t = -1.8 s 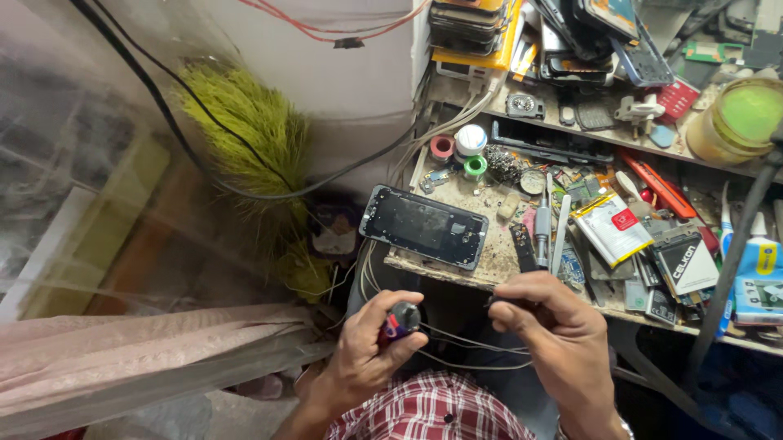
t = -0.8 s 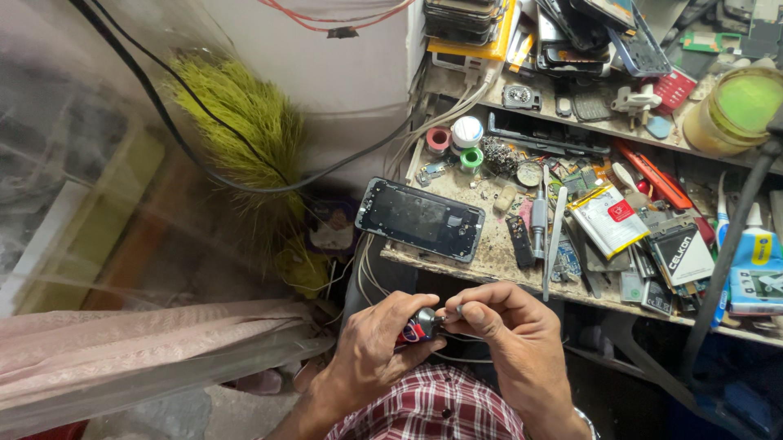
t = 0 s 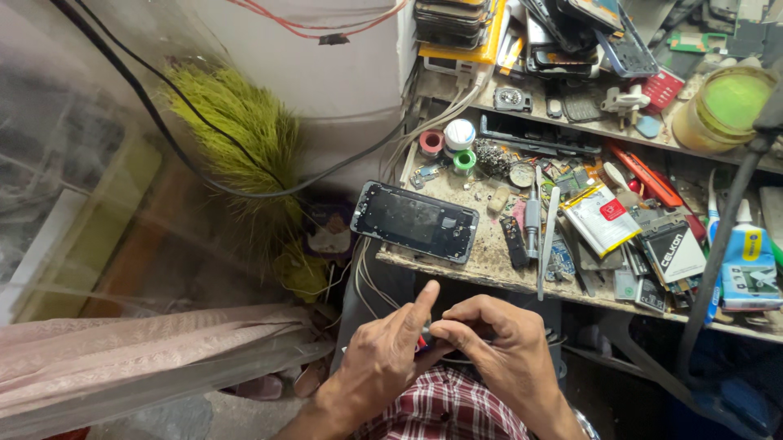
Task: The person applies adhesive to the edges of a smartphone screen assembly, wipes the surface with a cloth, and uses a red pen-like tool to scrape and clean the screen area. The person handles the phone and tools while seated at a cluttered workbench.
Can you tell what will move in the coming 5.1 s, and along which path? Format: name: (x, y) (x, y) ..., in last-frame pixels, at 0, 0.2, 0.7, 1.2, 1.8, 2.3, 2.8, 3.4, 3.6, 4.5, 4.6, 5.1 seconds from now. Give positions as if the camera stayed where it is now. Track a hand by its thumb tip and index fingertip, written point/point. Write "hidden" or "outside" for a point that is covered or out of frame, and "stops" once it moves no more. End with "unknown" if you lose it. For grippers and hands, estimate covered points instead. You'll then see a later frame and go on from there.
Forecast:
black smartphone: (415, 222) (415, 222) (415, 222) (415, 222) (415, 222) (426, 217) (484, 291) (486, 299) (482, 302) (449, 345) (448, 345) (430, 346)
black adhesive tube: (420, 339) (431, 330) (474, 315) (514, 343) outside (775, 255) stops
small black tube cap: (428, 332) (449, 320) hidden hidden hidden hidden hidden hidden hidden hidden hidden hidden
left hand: (447, 349)/(428, 282) (457, 347)/(421, 265) (492, 304)/(479, 243) (497, 302)/(517, 286) (372, 197)/(341, 164) (388, 197)/(366, 156) (460, 244)/(457, 166) (444, 304)/(454, 299) (445, 304)/(452, 298) (426, 340)/(424, 326) (426, 341)/(424, 327) (395, 350)/(395, 317)
right hand: (442, 327)/(447, 320) (456, 337)/(457, 304) (459, 374)/(444, 322) (499, 366)/(486, 318) outside (779, 244)/outside (475, 299)/(468, 274) (480, 305)/(477, 286) (474, 309)/(471, 288) (471, 344)/(468, 328) (470, 345)/(467, 330) (476, 339)/(477, 330)

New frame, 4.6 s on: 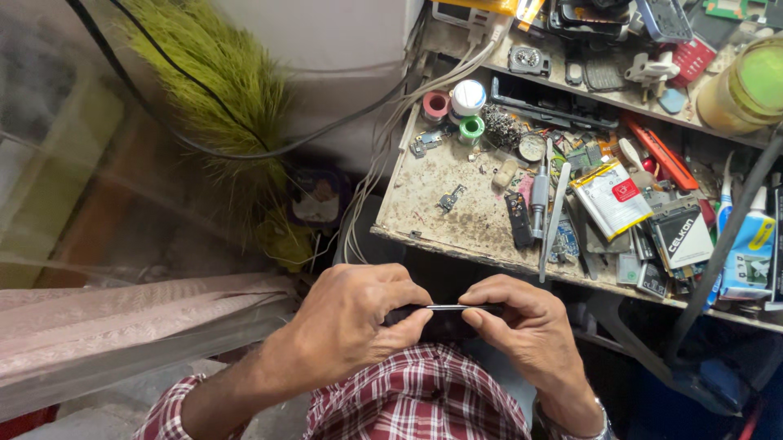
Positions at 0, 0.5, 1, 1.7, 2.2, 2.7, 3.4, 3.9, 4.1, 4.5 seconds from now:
black smartphone: (445, 318) (426, 317) (422, 319) (417, 314) (431, 316) stops
left hand: (427, 316)/(425, 301) (392, 324)/(392, 289) (366, 313)/(373, 298) (369, 323)/(372, 295) (408, 314)/(408, 301) (399, 308)/(397, 300) (442, 318)/(433, 304) stops
right hand: (468, 318)/(466, 303) (474, 311)/(475, 302) (476, 312)/(476, 301) (481, 313)/(484, 300) (473, 318)/(473, 306) (482, 316)/(479, 303) (466, 321)/(463, 304) (480, 315)/(476, 303) stops

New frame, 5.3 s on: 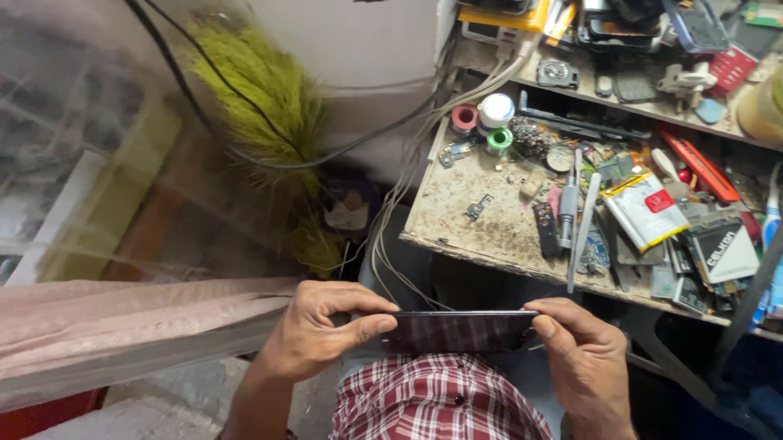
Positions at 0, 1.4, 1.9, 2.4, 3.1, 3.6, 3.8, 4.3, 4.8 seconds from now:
black smartphone: (459, 331) (464, 317) (467, 332) (470, 341) (464, 381) (468, 384) (473, 379) (470, 373) (465, 366)
left hand: (391, 327)/(393, 311) (426, 314)/(420, 294) (473, 337)/(464, 312) (416, 313)/(420, 302) (438, 351)/(441, 347) (462, 361)/(461, 359) (463, 355)/(463, 354) (463, 350)/(463, 349) (461, 348)/(460, 344)
right hand: (540, 324)/(536, 307) (531, 326)/(517, 314) (514, 329)/(497, 322) (548, 340)/(535, 332) (546, 368)/(535, 361) (543, 365)/(534, 361) (548, 359)/(533, 349) (535, 336)/(523, 335) (525, 338)/(515, 320)

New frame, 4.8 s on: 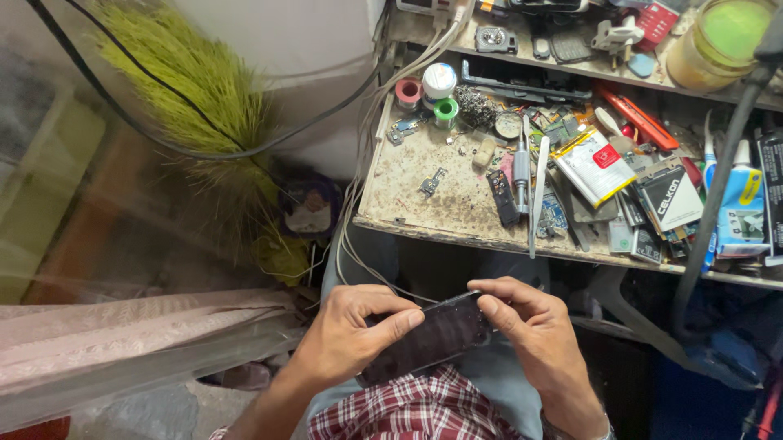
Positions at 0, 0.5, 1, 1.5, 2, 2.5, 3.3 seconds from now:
left hand: (415, 318)/(416, 315) (417, 327)/(415, 315) (414, 337)/(416, 322) (414, 341)/(414, 326) (397, 317)/(403, 323) (402, 332)/(401, 324) (402, 323)/(403, 322)
right hand: (482, 304)/(472, 288) (475, 311)/(467, 293) (479, 319)/(471, 303) (478, 321)/(470, 304) (477, 307)/(463, 289) (474, 306)/(461, 298) (476, 300)/(461, 293)

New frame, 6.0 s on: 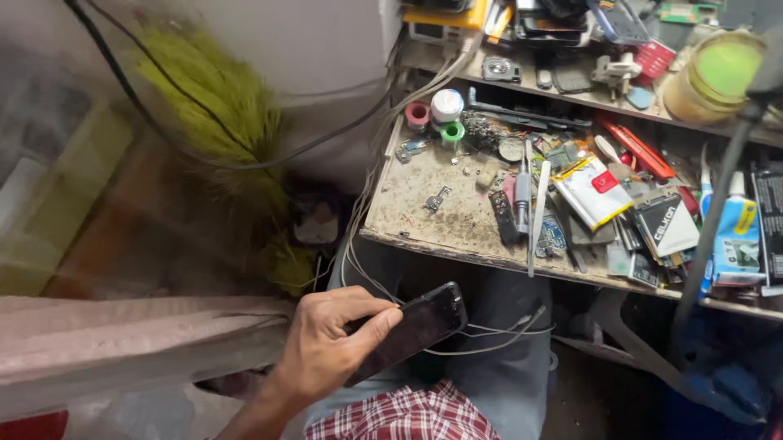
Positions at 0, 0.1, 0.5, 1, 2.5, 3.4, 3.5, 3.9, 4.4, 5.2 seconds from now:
black smartphone: (404, 332) (394, 334) (397, 335) (391, 337) (419, 344) (374, 360) (375, 374) (381, 386) (371, 372) (366, 360)
small beige cloth: hidden (718, 328) (443, 293) (513, 332) (486, 308) (448, 332) (448, 326) (368, 314) (374, 320) (369, 304)
left hand: (396, 316)/(396, 310) (389, 320)/(389, 312) (389, 338)/(389, 326) (379, 335)/(378, 324) (356, 363)/(364, 323) (331, 326)/(345, 312) (337, 334)/(348, 314) (359, 325)/(368, 315) (356, 322)/(349, 270) (343, 312)/(335, 259)

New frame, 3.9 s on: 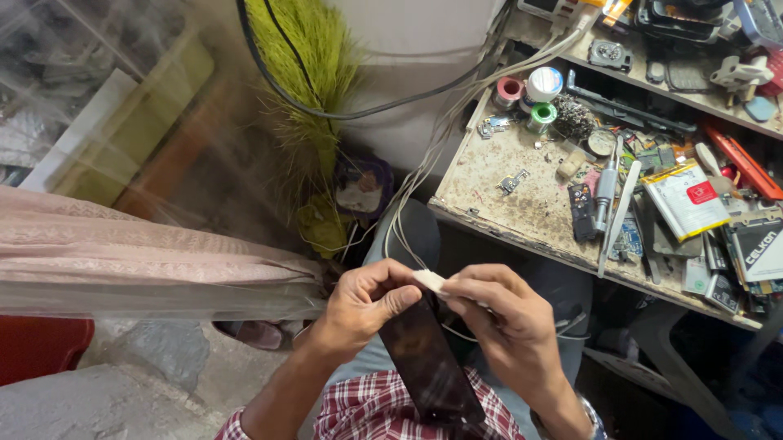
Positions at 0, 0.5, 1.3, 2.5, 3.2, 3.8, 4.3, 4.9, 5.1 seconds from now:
black smartphone: (428, 359) (423, 342) (422, 330) (404, 310) (409, 290) (400, 304) (400, 302) (431, 325) (431, 328)
small beige cloth: (432, 284) (437, 291) (438, 273) (471, 337) (482, 289) (485, 250) (464, 366) (519, 345) (522, 344)
left hand: (415, 294)/(423, 286) (418, 289)/(414, 236) (408, 276)/(403, 222) (388, 251)/(373, 201) (419, 293)/(418, 271) (410, 300)/(409, 278) (346, 255)/(353, 254) (382, 279)/(389, 272) (396, 304)/(398, 293)
right hand: (455, 303)/(450, 287) (455, 320)/(442, 303) (461, 295)/(451, 276) (449, 340)/(450, 322) (502, 305)/(496, 284) (501, 275)/(489, 255) (464, 363)/(456, 335) (504, 325)/(499, 327) (507, 321)/(502, 323)

